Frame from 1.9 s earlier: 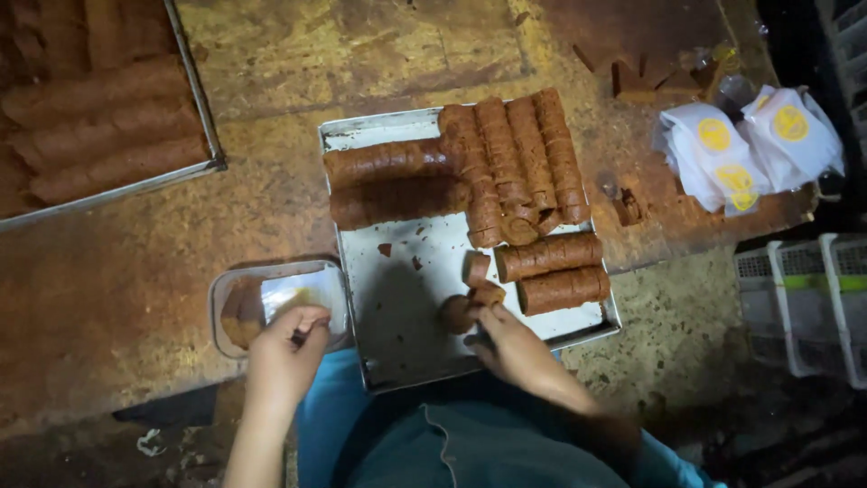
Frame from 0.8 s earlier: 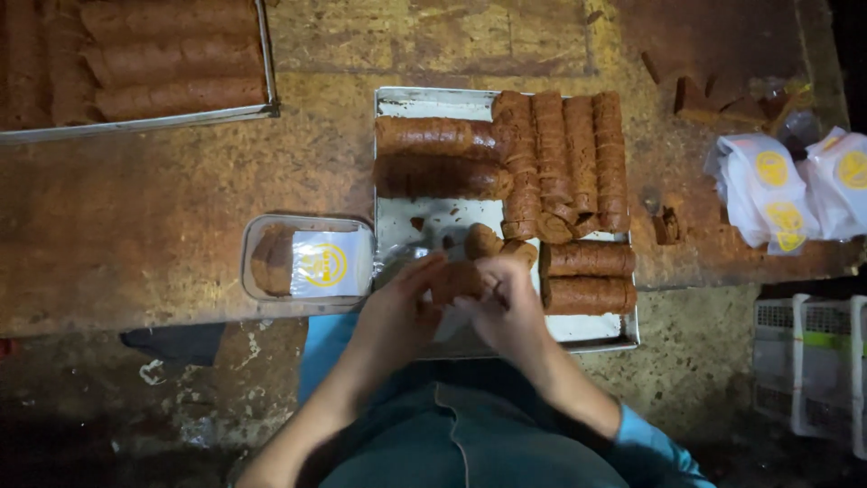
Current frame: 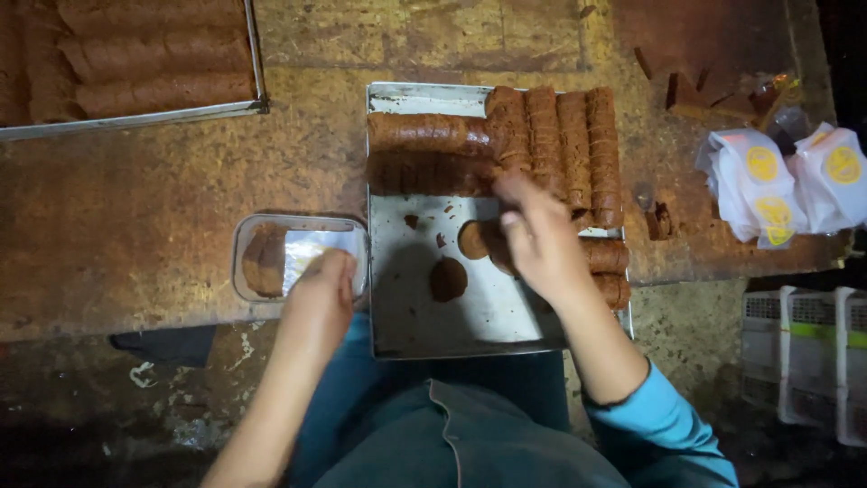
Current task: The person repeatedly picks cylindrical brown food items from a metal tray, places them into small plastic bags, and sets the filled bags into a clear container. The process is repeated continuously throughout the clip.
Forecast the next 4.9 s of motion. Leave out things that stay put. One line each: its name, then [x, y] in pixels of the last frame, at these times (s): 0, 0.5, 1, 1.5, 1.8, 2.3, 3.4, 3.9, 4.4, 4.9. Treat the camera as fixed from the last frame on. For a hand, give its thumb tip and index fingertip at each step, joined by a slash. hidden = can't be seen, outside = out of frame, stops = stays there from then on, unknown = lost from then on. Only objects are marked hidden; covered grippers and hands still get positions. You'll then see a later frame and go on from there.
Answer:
round brown cake slice: [473, 240] [441, 260] hidden hidden hidden hidden hidden hidden hidden hidden
round brown cake slice: [447, 279] [440, 289] [434, 296] [429, 302] [416, 285] [463, 258] hidden hidden hidden hidden
round brown cake slice: [501, 251] [501, 251] [501, 251] [501, 251] [501, 251] hidden [447, 280] [467, 295] hidden hidden
short brown cake roll: [607, 291] [607, 291] [607, 291] [607, 291] [607, 291] [607, 291] [607, 291] [607, 291] [585, 284] [490, 296]
small clear bag with yellow logo: [321, 258] [402, 265] hidden hidden hidden hidden hidden hidden hidden hidden
small clear bag with yellow logo: hidden [320, 264] [320, 264] [325, 262] [403, 260] [463, 254] hidden hidden hidden hidden
small clear bag with yellow logo: hidden hidden hidden hidden [320, 265] [320, 265] [439, 265] [446, 288] hidden hidden
left hand: [356, 274]/[357, 269] [402, 292]/[420, 258] [429, 304]/[441, 277] [344, 280]/[345, 263] [393, 303]/[414, 257] [393, 303]/[408, 274] [416, 312]/[437, 261] [447, 337]/[464, 313] [338, 278]/[341, 273] [342, 277]/[354, 269]
right hand: [497, 225]/[503, 187] [434, 278]/[458, 254] [487, 273]/[453, 240] [440, 319]/[436, 282] [420, 308]/[428, 288] [483, 256]/[469, 247] [457, 301]/[461, 284] [476, 307]/[448, 272] [580, 272]/[616, 227] [532, 334]/[521, 293]

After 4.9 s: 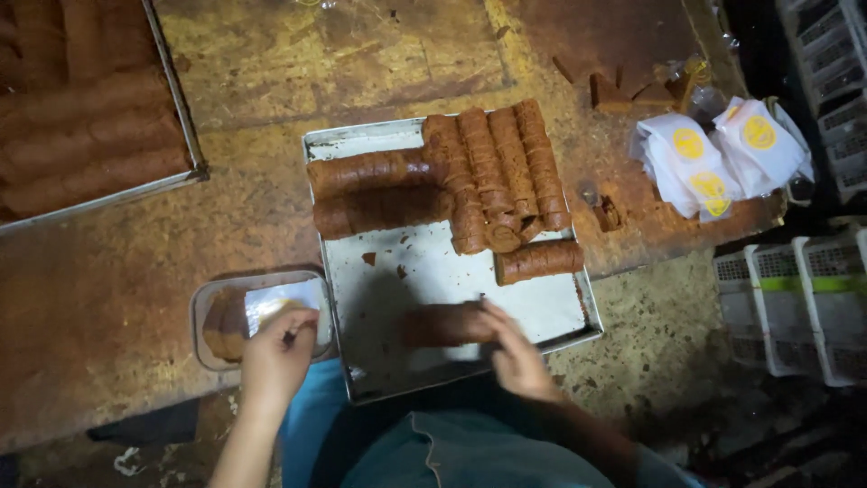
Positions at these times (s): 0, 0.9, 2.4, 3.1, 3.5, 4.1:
short brown cake roll: [450, 324] [365, 349] stops
small clear bag with yellow logo: [287, 313] [320, 304] hidden hidden hidden hidden
small clear bag with yellow logo: hidden hidden [275, 325] [275, 325] [280, 313] [392, 300]
left hand: [307, 329]/[318, 319] [344, 341]/[348, 311] [347, 325]/[351, 305] [322, 337]/[332, 315] [311, 335]/[315, 324] [401, 350]/[412, 320]
right hand: [504, 349]/[486, 312] [470, 338]/[465, 318] [424, 276]/[423, 245] [442, 241]/[454, 178] [433, 330]/[430, 294] [408, 314]/[388, 279]

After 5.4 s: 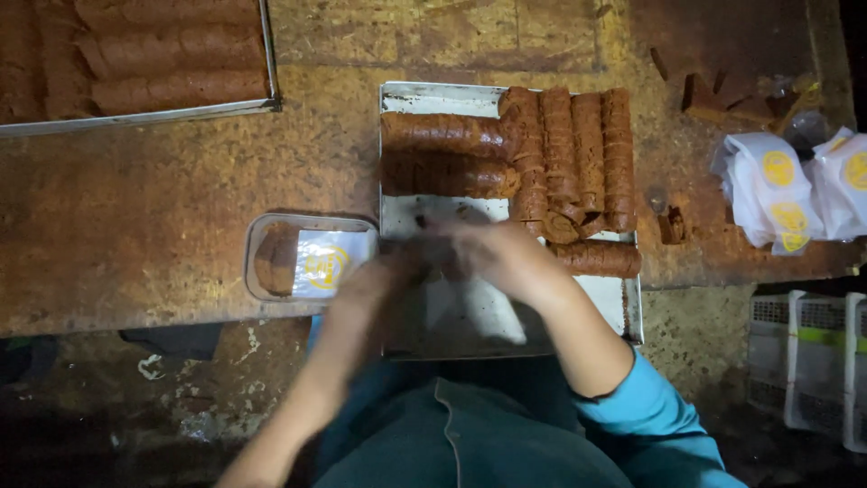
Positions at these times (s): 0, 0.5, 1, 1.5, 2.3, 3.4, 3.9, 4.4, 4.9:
short brown cake roll: [596, 259] [596, 259] [596, 259] [596, 259] [596, 259] [596, 259] [556, 257] [420, 258] [420, 258]
round brown cake slice: hidden hidden hidden hidden hidden hidden hidden [509, 254] [454, 284]
small clear bag with yellow logo: [329, 264] [341, 255] [435, 242] [429, 237] hidden hidden hidden hidden hidden
small clear bag with yellow logo: hidden hidden hidden hidden hidden [336, 257] [333, 262] [330, 258] [427, 251]
left hand: [392, 279]/[398, 269] [373, 276]/[370, 268] [419, 286]/[433, 243] [441, 321]/[467, 295] [366, 279]/[368, 269] [367, 282]/[360, 279] [366, 277]/[369, 269] [356, 286]/[360, 274] [437, 288]/[449, 258]
right hand: [461, 241]/[446, 224] [454, 281]/[429, 248] [439, 297]/[428, 266] [455, 276]/[453, 234] [415, 225]/[407, 198] [642, 205]/[666, 159] [563, 296]/[582, 262] [524, 254]/[522, 241] [460, 305]/[451, 257]

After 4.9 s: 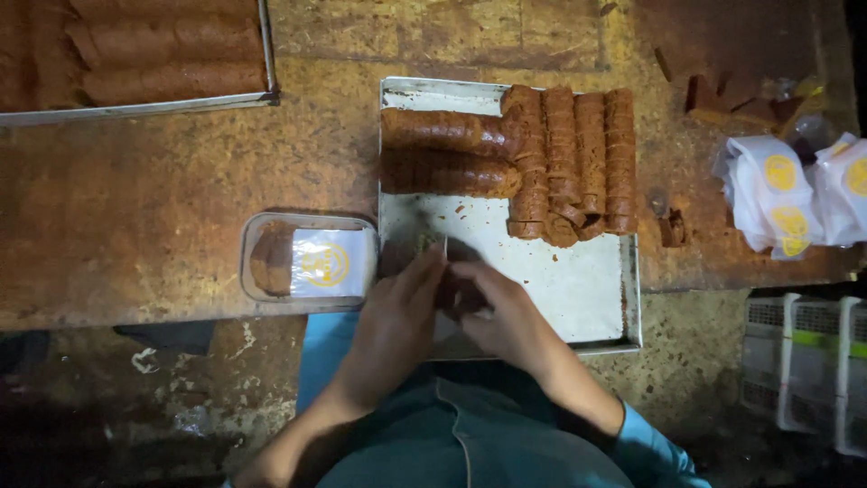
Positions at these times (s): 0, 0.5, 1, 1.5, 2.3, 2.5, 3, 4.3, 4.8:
round brown cake slice: hidden hidden hidden hidden [470, 269] [474, 256] [430, 291] hidden hidden
small clear bag with yellow logo: [328, 263] [328, 260] [390, 259] [454, 250] hidden hidden hidden hidden hidden
small clear bag with yellow logo: hidden hidden [325, 266] [325, 266] [330, 255] [353, 268] [401, 256] hidden hidden
small clear bag with yellow logo: hidden hidden hidden hidden hidden hidden [330, 267] [328, 257] [354, 259]
left hand: [436, 293]/[449, 263] [369, 285]/[359, 281] [402, 295]/[420, 259] [410, 307]/[426, 283] [354, 275]/[373, 255] [362, 285]/[392, 262] [416, 319]/[431, 272] [366, 291]/[358, 288] [371, 294]/[388, 267]
right hand: [459, 310]/[451, 262] [467, 281]/[483, 199] [469, 279]/[489, 257] [492, 270]/[467, 234] [472, 294]/[467, 256] [465, 276]/[469, 234] [432, 317]/[416, 291] [476, 250]/[485, 196] [457, 266]/[466, 227]

